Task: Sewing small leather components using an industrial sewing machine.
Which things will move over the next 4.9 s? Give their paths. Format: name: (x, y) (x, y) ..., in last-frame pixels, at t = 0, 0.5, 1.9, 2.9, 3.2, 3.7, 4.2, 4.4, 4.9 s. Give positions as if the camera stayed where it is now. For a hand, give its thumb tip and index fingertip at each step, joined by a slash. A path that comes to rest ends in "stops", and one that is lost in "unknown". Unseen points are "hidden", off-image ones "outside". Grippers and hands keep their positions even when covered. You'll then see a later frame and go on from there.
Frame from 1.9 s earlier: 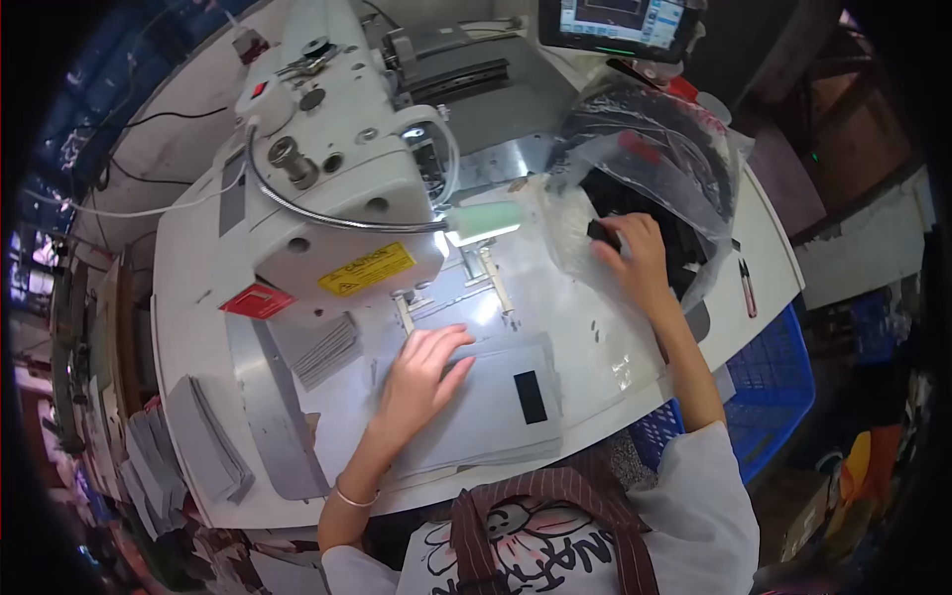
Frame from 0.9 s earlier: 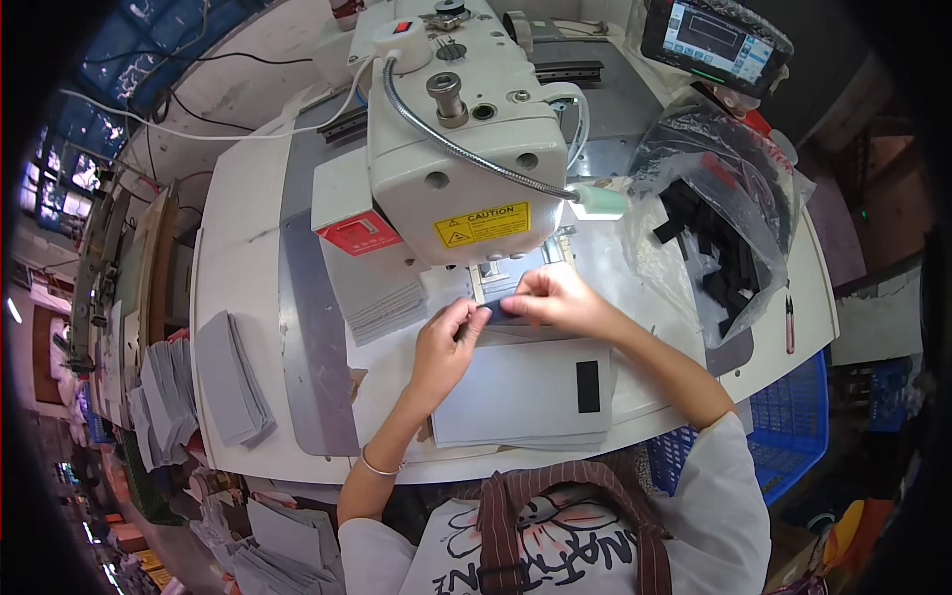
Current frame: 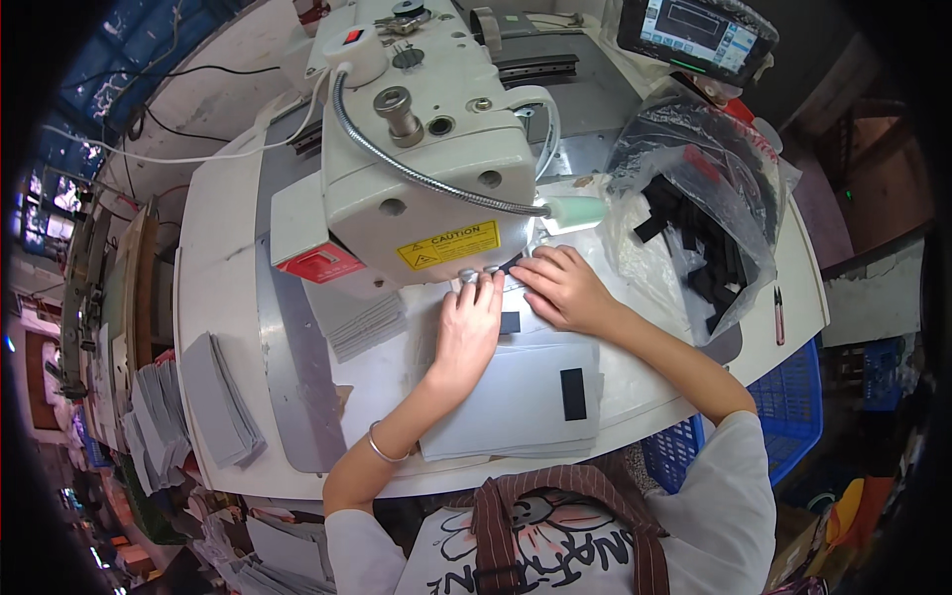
black velcro strip: (509, 265) (501, 267) (498, 271) (498, 271) (482, 279) (582, 394) stops
black velcro strip: (509, 323) (509, 323) (509, 323) (443, 374) (439, 362) (385, 336) (343, 313) (334, 311) (339, 327)
grey leather panel: (509, 290) (509, 290) (509, 290) (509, 290) (485, 299) (509, 388) stops
grey leather panel: hidden hidden hidden hidden hidden hidden (364, 307) (355, 289) (486, 299)
left hand: (483, 311)/(496, 270) (479, 313)/(491, 273) (455, 337)/(483, 298) (450, 353)/(460, 330) (453, 335)/(459, 315) (459, 446)/(458, 429) (357, 306)/(356, 295) (351, 305)/(352, 287) (346, 310)/(349, 301)
right hand: (532, 297)/(518, 271) (532, 292)/(516, 271) (512, 408)/(492, 376) (533, 298)/(527, 288) (521, 289)/(513, 275) (602, 370)/(583, 369) (399, 319)/(380, 298) (387, 298)/(378, 272) (535, 331)/(516, 293)

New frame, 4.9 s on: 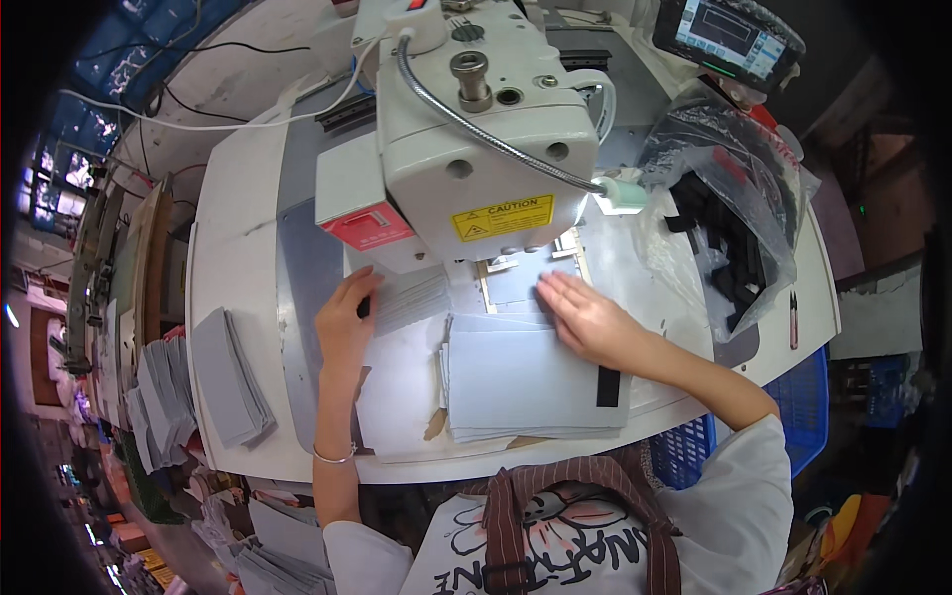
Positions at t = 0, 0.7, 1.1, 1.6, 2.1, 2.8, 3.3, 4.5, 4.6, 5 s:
black velcro strip: (364, 305) (489, 325) (507, 337) (523, 258) (526, 254) (533, 254) hidden (514, 257) stops
grey leather panel: (521, 283) (542, 280) stops
left hand: (371, 289)/(374, 280) (463, 323)/(482, 310) (499, 341)/(506, 315) (501, 312)/(497, 275) (500, 296)/(520, 263) (501, 298)/(528, 257) (481, 303)/(499, 260) (406, 308)/(394, 279) (396, 297)/(379, 269) (415, 305)/(411, 288)
right hand: (562, 319)/(546, 279) (595, 287)/(587, 269) (582, 320)/(576, 307) (538, 246)/(545, 250) (536, 243)/(534, 242) (566, 276)/(548, 258) (555, 247)/(540, 241) (522, 414)/(497, 379) (524, 414)/(499, 378) (564, 327)/(555, 312)

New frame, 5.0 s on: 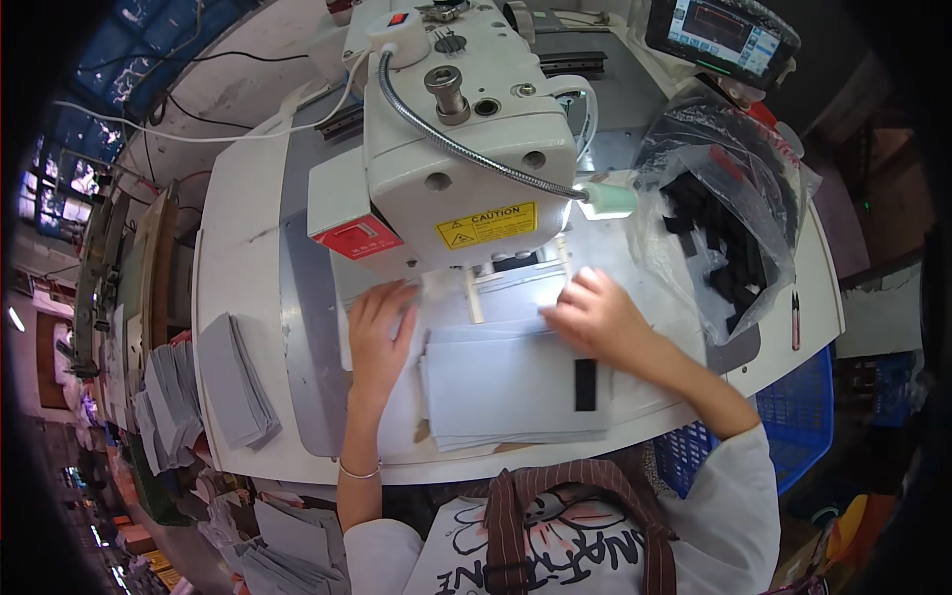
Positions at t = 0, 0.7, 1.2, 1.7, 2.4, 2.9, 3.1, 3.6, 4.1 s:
black velcro strip: (515, 262) (619, 363) (610, 378) (603, 390) stops
grey leather panel: (518, 287) (548, 361) (533, 396) stops
grey leather panel: hidden hidden (377, 282) (379, 287) (511, 292) (518, 294) (533, 284) (537, 283) (542, 273)
left hand: (414, 309)/(409, 293) (487, 372)/(503, 356) (393, 280)/(384, 263) (384, 289)/(386, 270) (394, 292)/(388, 273) (489, 328)/(486, 310) (490, 331)/(488, 313) (492, 333)/(491, 315) (482, 336)/(483, 321)
right hand: (560, 331)/(551, 316) (661, 352)/(639, 353) (554, 415)/(528, 371) (422, 289)/(397, 266) (546, 326)/(541, 276) (552, 324)/(549, 278) (577, 307)/(575, 280) (575, 301)/(570, 272) (678, 239)/(672, 217)

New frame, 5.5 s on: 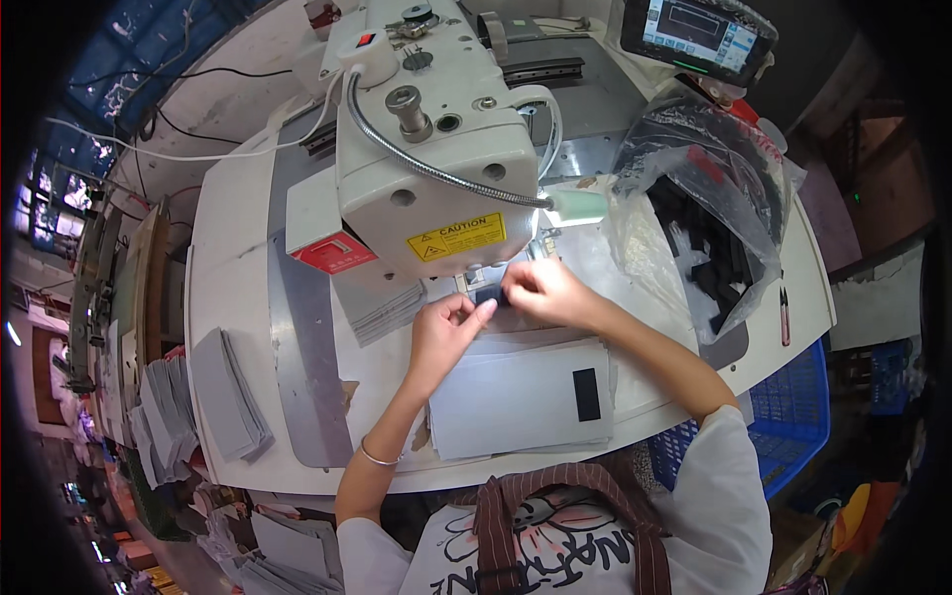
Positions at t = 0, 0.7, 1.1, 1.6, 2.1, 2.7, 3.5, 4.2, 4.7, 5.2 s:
black velcro strip: (491, 296) (501, 265) (508, 265) (521, 254) (494, 266) (489, 269) (480, 275) (480, 275) (527, 340) (554, 395)
grey leather panel: (495, 275) (495, 275) (495, 275) (495, 275) (495, 275) (495, 275) (495, 275) (495, 297) (506, 328) (522, 390)
left hand: (495, 316)/(485, 322) (487, 309)/(495, 272) (493, 307)/(497, 268) (504, 306)/(510, 268) (479, 314)/(485, 278) (478, 321)/(491, 281) (472, 329)/(479, 303) outside (473, 354)/(478, 332) (498, 417)/(513, 378)
right hand: (506, 295)/(508, 293) (504, 257)/(506, 259) (535, 278)/(521, 264) (547, 293)/(530, 272) (528, 299)/(510, 281) (567, 328)/(555, 320) (507, 419)/(486, 378) (539, 292)/(530, 281) (575, 349)/(561, 338) (597, 455)/(607, 443)

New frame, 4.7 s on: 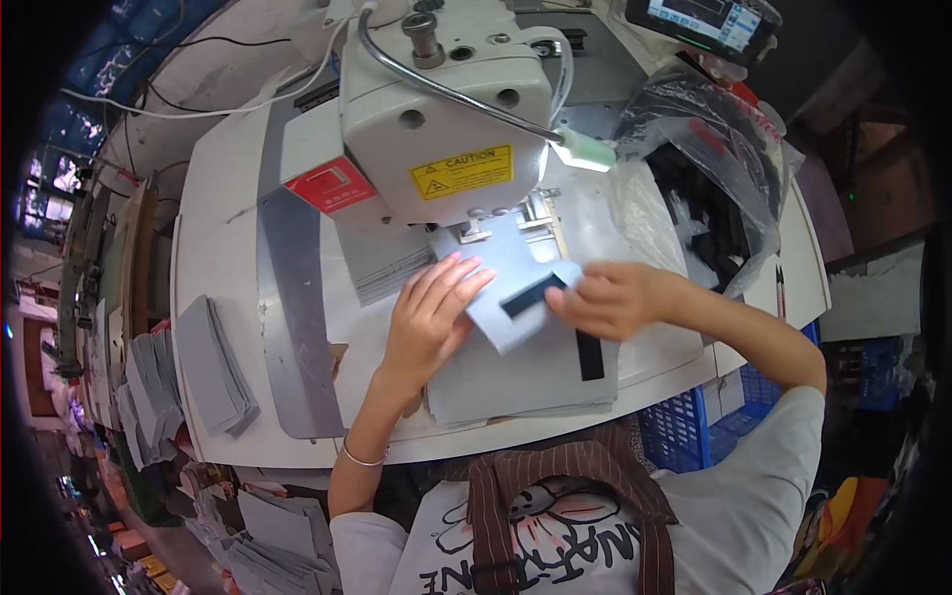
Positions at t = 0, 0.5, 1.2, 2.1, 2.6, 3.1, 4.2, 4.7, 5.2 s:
black velcro strip: (533, 295) (554, 360) (756, 379) hidden hidden hidden hidden hidden hidden
grey leather panel: (510, 283) (522, 354) (736, 375) hidden hidden hidden hidden hidden hidden
grey leather panel: hidden hidden hidden hidden hidden hidden hidden (365, 231) (408, 276)
stack of grey panels with black strips: (521, 375) (521, 375) (743, 376) hidden hidden hidden hidden hidden hidden
stack of plain grey panels: (385, 262) (385, 262) (385, 262) (385, 262) (385, 262) (385, 262) (392, 306) (367, 266) (368, 291)
left hand: (474, 312)/(480, 288) (496, 382)/(513, 340) (705, 384)/(739, 355) (692, 391)/(719, 366) (592, 393)/(600, 387) (398, 288)/(383, 264) (364, 289)/(361, 277) (377, 274)/(374, 256) (369, 278)/(354, 230)
right hand: (579, 309)/(566, 297) (597, 426)/(608, 413) (744, 383)/(745, 376) (684, 356)/(696, 359) (785, 349)/(795, 348) (714, 107)/(730, 75) (700, 95)/(719, 68) (386, 278)/(353, 242) (469, 327)/(446, 300)

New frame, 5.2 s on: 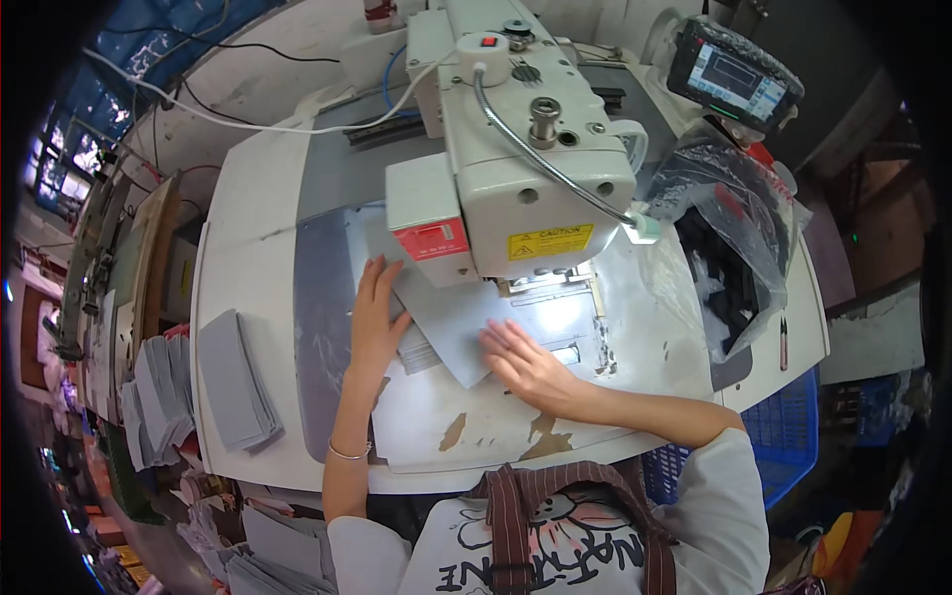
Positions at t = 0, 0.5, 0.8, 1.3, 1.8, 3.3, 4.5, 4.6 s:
black velcro strip: hidden hidden hidden hidden hidden (648, 339) (633, 351) (630, 353)
grey leather panel: (446, 315) (539, 300) (546, 307) (548, 306) (559, 302) stops
stack of plain grey panels: (421, 330) (448, 319) stops
left hand: (407, 314)/(398, 267) (410, 305)/(391, 267) (445, 330)/(438, 302) (515, 346)/(513, 325) (516, 360)/(517, 336) (518, 324)/(504, 305) (522, 318)/(544, 281) (517, 321)/(537, 284)
right hand: (504, 368)/(486, 341) (544, 331)/(532, 298) (529, 338)/(541, 290) (574, 335)/(580, 299) (613, 322)/(616, 296) (558, 277)/(565, 286) (629, 371)/(628, 338) (624, 371)/(626, 341)

